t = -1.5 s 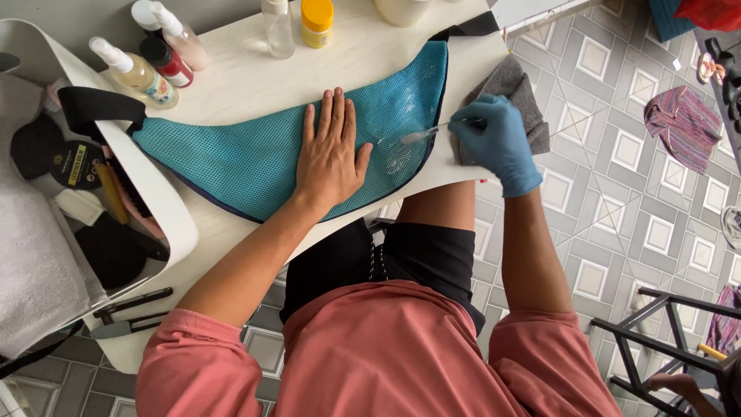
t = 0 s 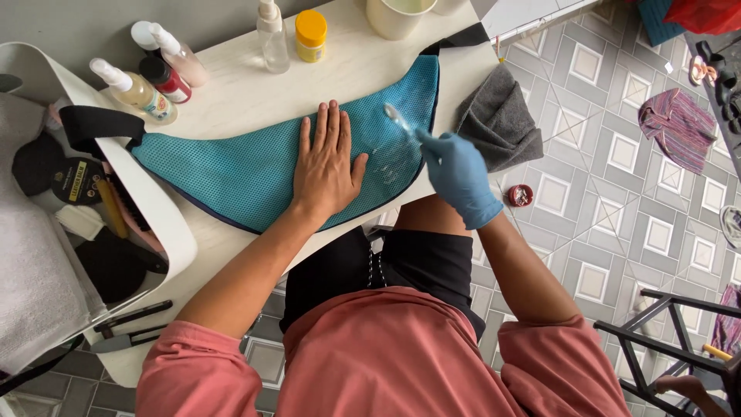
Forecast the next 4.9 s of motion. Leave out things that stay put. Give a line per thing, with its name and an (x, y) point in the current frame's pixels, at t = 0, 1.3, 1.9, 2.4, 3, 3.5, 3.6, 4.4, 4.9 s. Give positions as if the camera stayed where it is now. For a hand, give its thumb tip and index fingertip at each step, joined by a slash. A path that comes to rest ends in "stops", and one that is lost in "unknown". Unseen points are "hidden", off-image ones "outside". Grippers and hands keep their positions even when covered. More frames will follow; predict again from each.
white toothbrush: (405, 126) (392, 110) (389, 106) (398, 115) (400, 119) (408, 118) (401, 128) (429, 101) (404, 105)
right hand: (431, 144)/(423, 130) (401, 138)/(392, 124) (401, 134)/(391, 118) (408, 141)/(398, 126) (413, 146)/(406, 130) (418, 148)/(410, 135) (416, 150)/(409, 136) (438, 127)/(431, 110) (419, 125)/(410, 111)

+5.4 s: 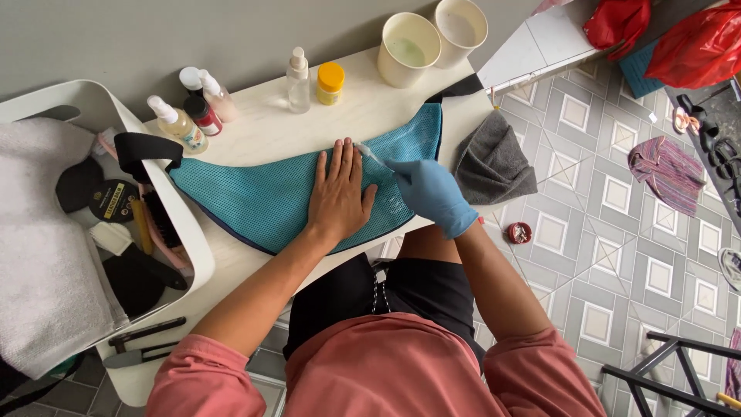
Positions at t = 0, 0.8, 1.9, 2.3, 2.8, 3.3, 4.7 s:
white toothbrush: (377, 160) (441, 151) (383, 163) (414, 141) (425, 136) (416, 145) (403, 205)
left hand: (375, 186)/(358, 151) (364, 160)/(349, 132) (360, 159)/(359, 163) (359, 158)/(359, 164) (361, 156)/(359, 162) (361, 158)/(361, 160) (355, 159)/(371, 145)
right hand: (403, 169)/(398, 161) (453, 177)/(452, 156) (409, 183)/(402, 167) (424, 171)/(415, 155) (430, 164)/(422, 150) (435, 163)/(427, 150) (424, 227)/(418, 207)

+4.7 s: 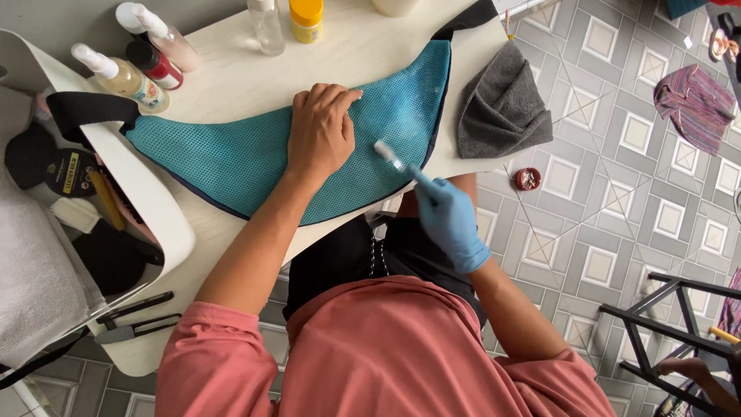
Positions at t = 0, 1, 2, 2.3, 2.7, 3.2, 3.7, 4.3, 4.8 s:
white toothbrush: (398, 163) (407, 166) (436, 168) (439, 168) (405, 194) (397, 191) (422, 177) (417, 189) (426, 166)
right hand: (422, 187)/(415, 166) (428, 190)/(423, 170) (450, 199)/(443, 179) (455, 195)/(453, 175) (433, 218)/(427, 195) (423, 209)/(417, 189) (440, 199)/(437, 179) (449, 201)/(436, 182) (452, 175)/(442, 161)

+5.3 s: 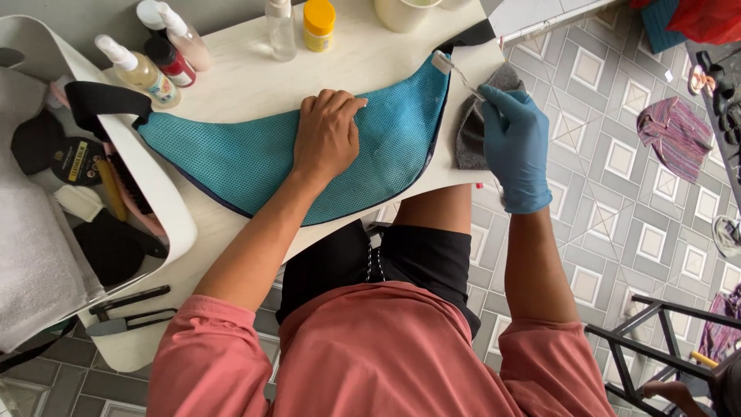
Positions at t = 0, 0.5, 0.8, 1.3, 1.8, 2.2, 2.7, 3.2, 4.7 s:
white toothbrush: (460, 75) outside outside outside outside (414, 173) (411, 187) (437, 163) (425, 158)
right hand: (485, 105)/(479, 88) outside outside outside outside (450, 170)/(434, 158) (439, 180)/(433, 176) (451, 165)/(452, 162) (443, 141)/(446, 155)

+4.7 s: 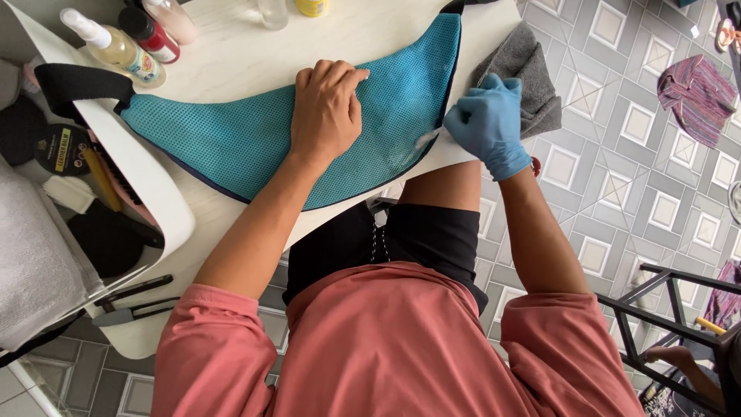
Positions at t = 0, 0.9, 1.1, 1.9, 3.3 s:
white toothbrush: (433, 134) (432, 142) (416, 161) (442, 122) (438, 115)
right hand: (452, 114)/(456, 130) (450, 120)/(457, 131) (438, 130)/(448, 139) (466, 104)/(472, 112) (453, 83)/(464, 101)

